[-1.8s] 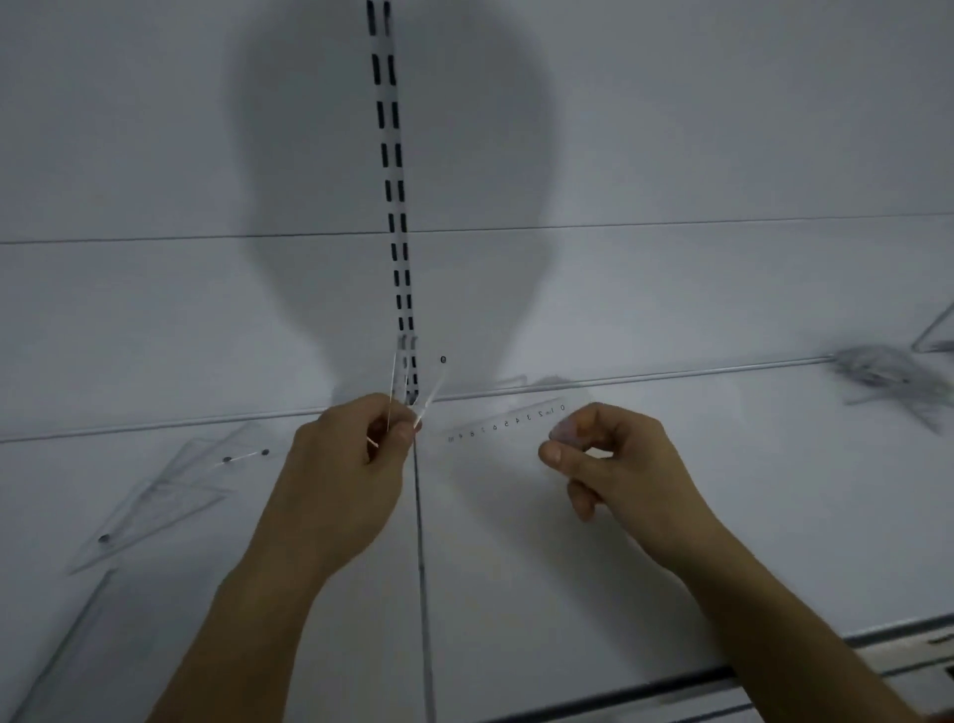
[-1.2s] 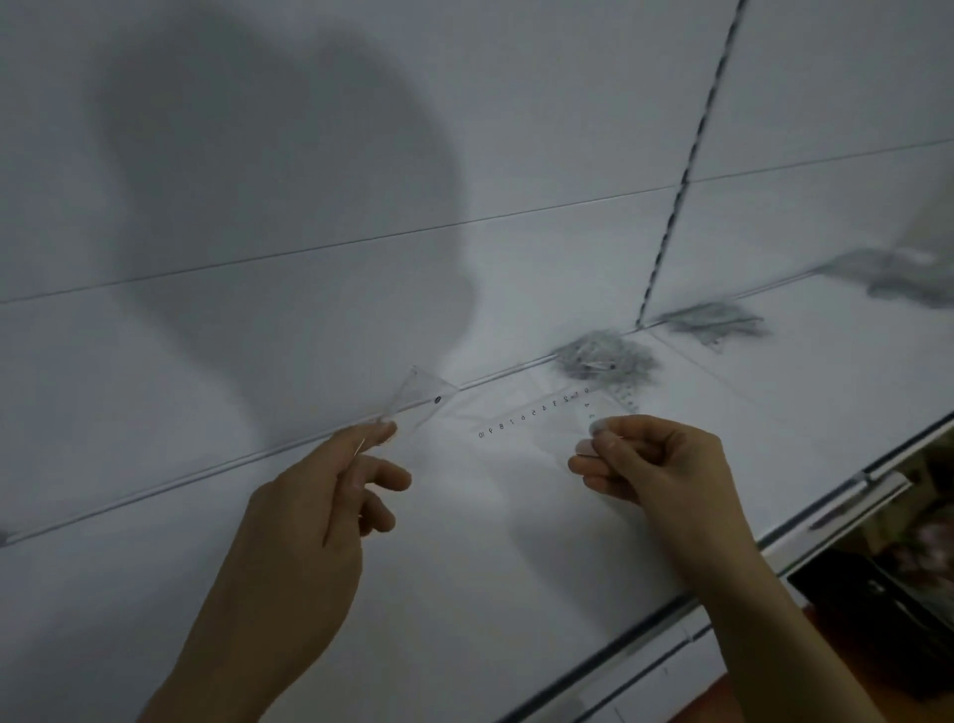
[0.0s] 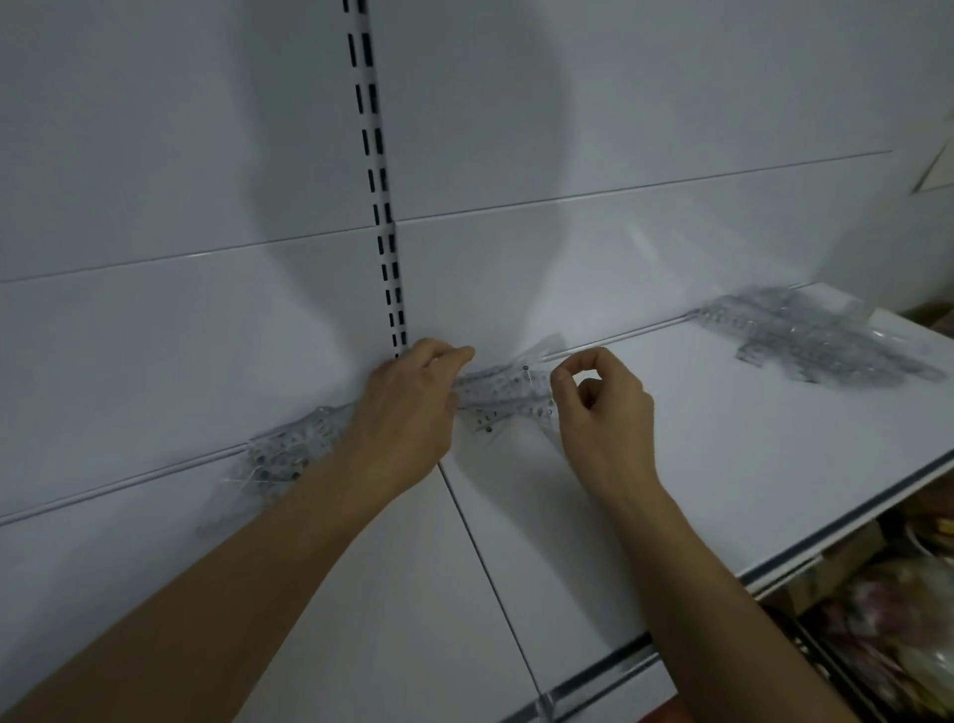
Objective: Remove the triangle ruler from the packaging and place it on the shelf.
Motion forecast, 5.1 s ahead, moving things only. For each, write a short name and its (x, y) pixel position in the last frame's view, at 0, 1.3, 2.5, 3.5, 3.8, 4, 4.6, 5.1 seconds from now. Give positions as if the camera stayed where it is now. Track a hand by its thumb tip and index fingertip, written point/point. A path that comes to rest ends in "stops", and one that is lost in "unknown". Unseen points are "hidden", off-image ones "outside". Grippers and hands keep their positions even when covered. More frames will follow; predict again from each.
clear triangle ruler: hidden hidden hidden outside (134, 574) (230, 482) (254, 464) hidden
clear triangle ruler: hidden hidden outside outside (95, 584) (160, 521) (216, 493) hidden
right hand: (563, 372)/(561, 382) outside outside outside (345, 498)/(351, 544) (352, 427)/(372, 470) (353, 418)/(397, 459) outside

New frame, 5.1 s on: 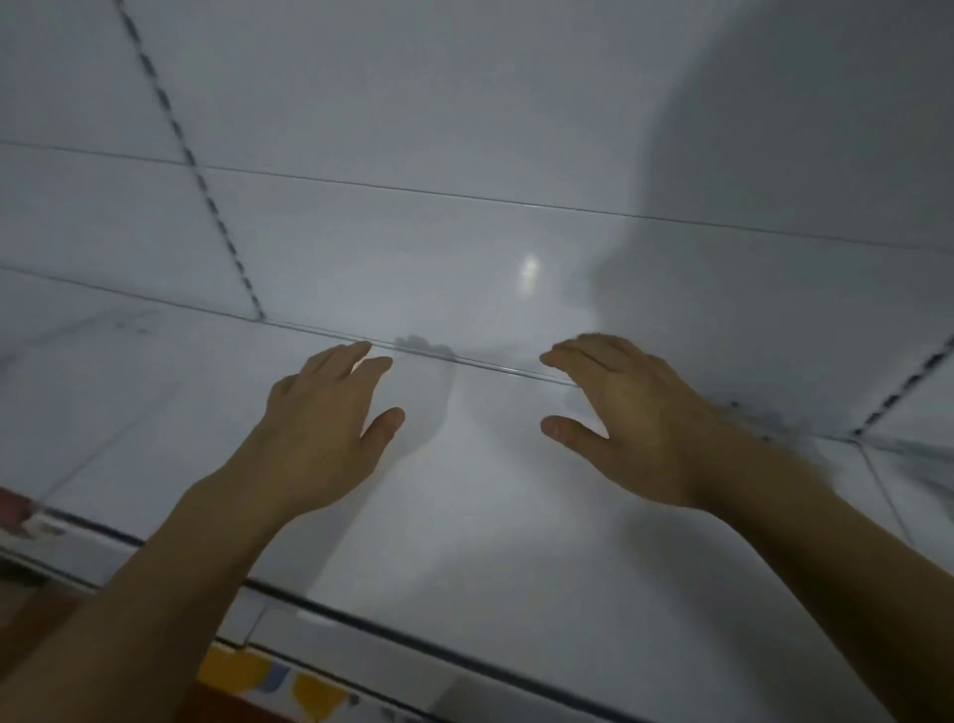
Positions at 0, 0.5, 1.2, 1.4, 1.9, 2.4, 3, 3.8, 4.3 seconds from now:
clear triangle ruler: hidden (30, 325) (96, 319) (102, 326) (141, 289) (113, 327) (218, 330) outside outside
clear triangle ruler: hidden (63, 334) (63, 334) (63, 334) (85, 336) (107, 338) (123, 322) outside outside
clear triangle ruler: hidden outside outside outside (95, 378) stops
left hand: (399, 406)/(386, 350) (17, 390)/(10, 340) outside outside (97, 351)/(114, 326) (90, 361)/(73, 358) (137, 333)/(126, 331) (909, 498)/outside outside
right hand: (548, 416)/(547, 354) (123, 398)/(117, 329) (125, 335)/(132, 306) (122, 327)/(119, 312) (200, 296)/(199, 293) (164, 333)/(164, 330) (262, 389)/(276, 362) outside outside

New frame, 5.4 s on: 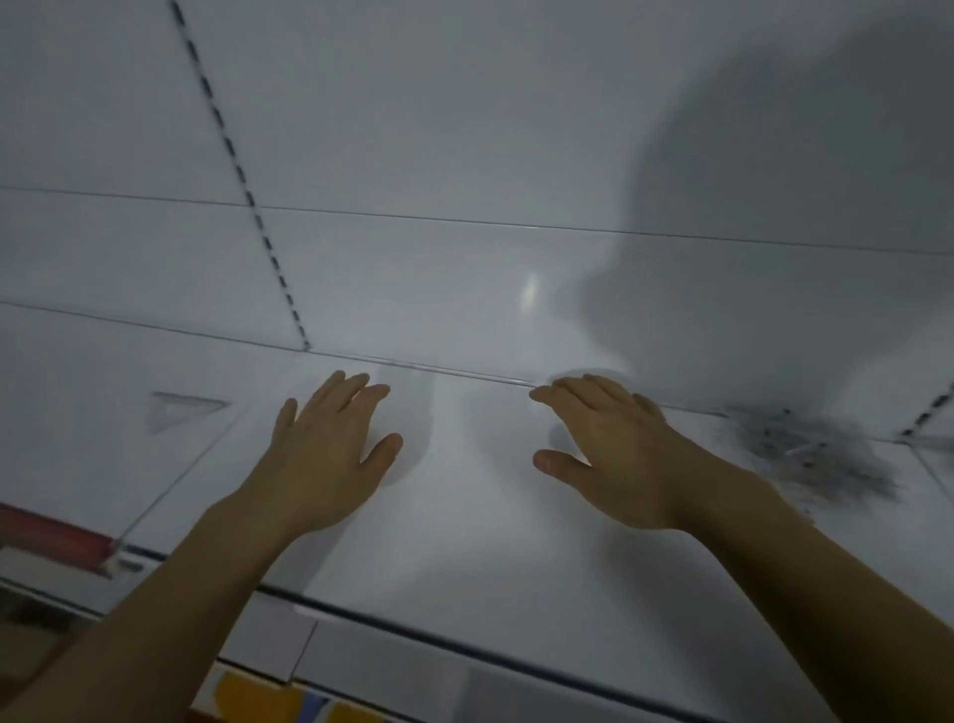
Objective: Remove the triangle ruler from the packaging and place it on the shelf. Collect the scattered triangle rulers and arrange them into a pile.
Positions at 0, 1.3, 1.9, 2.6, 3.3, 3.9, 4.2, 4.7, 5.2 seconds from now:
clear triangle ruler: (179, 408) (383, 565) (717, 530) (830, 448) (844, 398) (803, 421) (794, 421) (792, 423) hidden
bunch of clear triangle rulers: hidden hidden hidden hidden hidden hidden hidden (752, 425) (793, 398)
left hand: (396, 429)/(383, 376) (332, 521)/(378, 483) (482, 512)/(508, 453) (648, 436)/(659, 424) (683, 383)/(689, 381) (684, 396)/(716, 389) (698, 393)/(718, 392) (756, 411)/(734, 411) (743, 373)/(745, 389)
right hand: (536, 446)/(531, 383) (359, 650)/(389, 596) (742, 521)/(732, 530) (854, 477)/(864, 456) (880, 397)/(866, 369) (859, 407)/(841, 387) (852, 405)/(830, 387) (854, 417)/(815, 394) (853, 406)/(850, 364)

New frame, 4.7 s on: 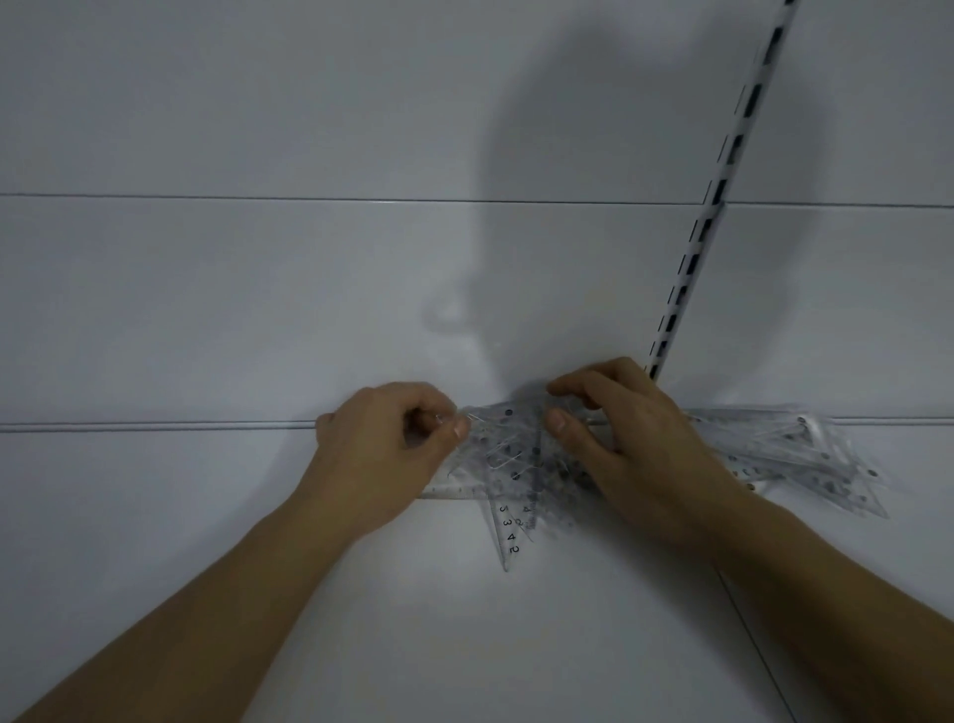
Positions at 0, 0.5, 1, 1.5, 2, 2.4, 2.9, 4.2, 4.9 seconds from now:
bunch of clear triangle rulers: (474, 435) (499, 395) (523, 363) (451, 336) (478, 375) (442, 377) (468, 422) (363, 387) (390, 407)
clear triangle ruler with fine scale: hidden (493, 602) (493, 602) (471, 680) outside (514, 386) (496, 320) hidden hidden
clear triangle ruler: hidden hidden hidden hidden hidden hidden hidden (513, 439) (491, 366)
left hand: (470, 418)/(459, 421) (444, 373)/(448, 393) (487, 390)/(493, 391) (443, 368)/(420, 366) (459, 426)/(473, 355) (437, 411)/(477, 359) (466, 458)/(487, 367) (357, 304)/(396, 370) (338, 335)/(450, 361)
right hand: (557, 409)/(545, 386) (552, 395)/(555, 345) (572, 364)/(587, 328) outside/(440, 638) outside (508, 383)/(501, 350) (551, 326)/(530, 307) (522, 446)/(527, 409) (561, 357)/(539, 331)

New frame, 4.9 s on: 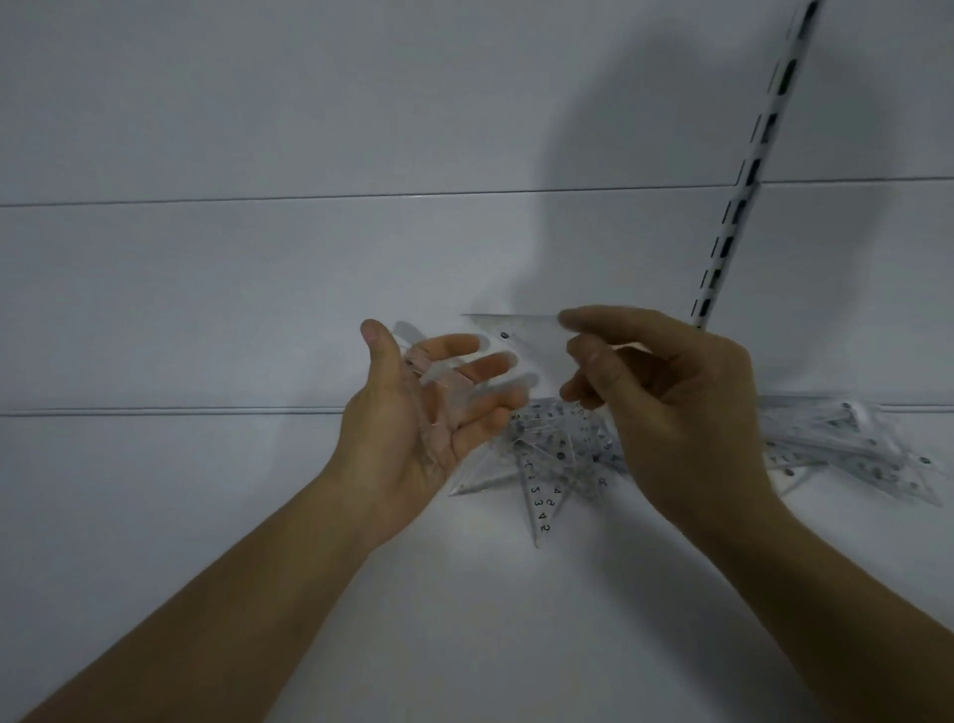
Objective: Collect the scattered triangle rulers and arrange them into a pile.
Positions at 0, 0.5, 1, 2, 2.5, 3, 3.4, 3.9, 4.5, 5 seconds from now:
bunch of clear triangle rulers: (426, 391) (456, 391) (396, 378) (440, 376) (419, 370) (477, 418) (483, 391) (468, 398) (433, 368) (432, 373)
clear triangle ruler: hidden hidden (519, 445) (500, 342) hidden hidden hidden hidden hidden hidden
clear triangle ruler: hidden hidden hidden hidden hidden hidden hidden hidden (552, 422) (572, 371)
left hand: (379, 323)/(483, 346) (416, 318)/(495, 341) (347, 301)/(431, 366) (409, 320)/(473, 342) (439, 329)/(476, 326) (495, 377)/(551, 399) (502, 368)/(534, 369) (434, 326)/(504, 338) (462, 332)/(471, 365) (434, 317)/(482, 345)
right hand: (590, 339)/(568, 315) (496, 424)/(459, 392) (520, 461)/(528, 405) (531, 369)/(547, 378) (557, 338)/(556, 391) (499, 419)/(506, 378) (518, 400)/(521, 360) (517, 392)/(500, 393) (558, 444)/(563, 404) (606, 355)/(594, 352)

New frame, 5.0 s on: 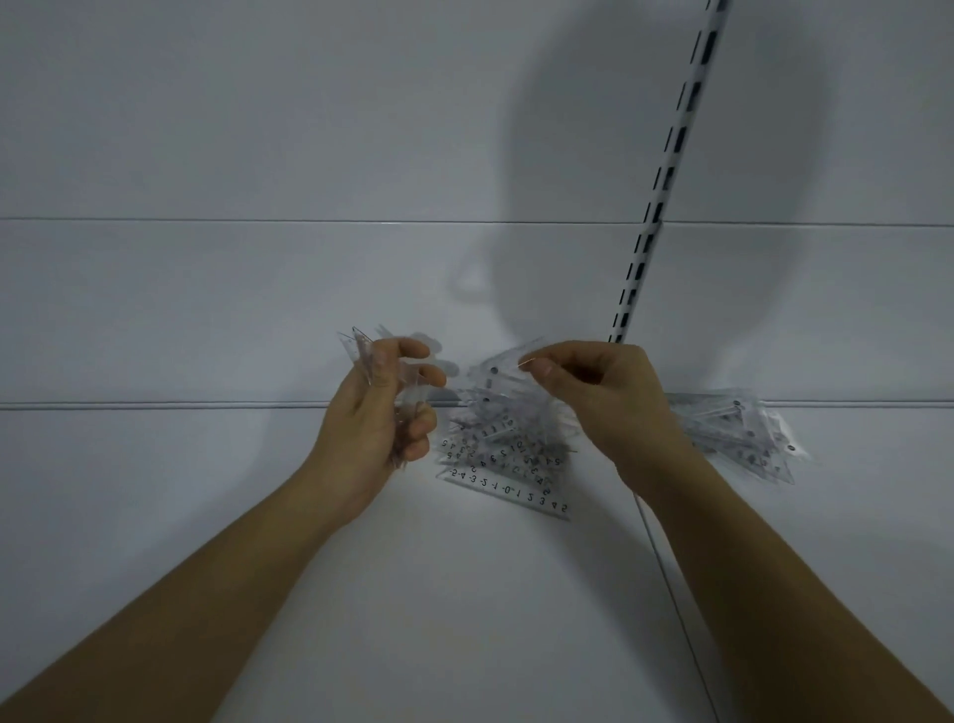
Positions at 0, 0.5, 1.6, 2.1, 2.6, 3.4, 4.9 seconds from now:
bunch of clear triangle rulers: (385, 380) (389, 380) (403, 393) (396, 380) (394, 379) (422, 399) (393, 402)
clear triangle ruler: (507, 376) (505, 405) hidden hidden hidden hidden hidden
clear triangle ruler: hidden hidden hidden (503, 416) (513, 397) (504, 332) hidden
clear triangle ruler with bold numbers: (510, 480) (510, 480) (510, 480) (510, 480) (510, 480) (510, 480) (490, 406)
left hand: (385, 334)/(429, 354) (417, 347)/(440, 341) (394, 336)/(431, 327) (427, 368)/(421, 352) (418, 359)/(426, 334) (418, 352)/(472, 363) (365, 334)/(429, 369)
right hand: (536, 362)/(524, 361) (512, 376)/(525, 370) (440, 418)/(435, 410) (498, 430)/(510, 397) (525, 388)/(517, 381) (512, 362)/(524, 353) (516, 382)/(522, 377)

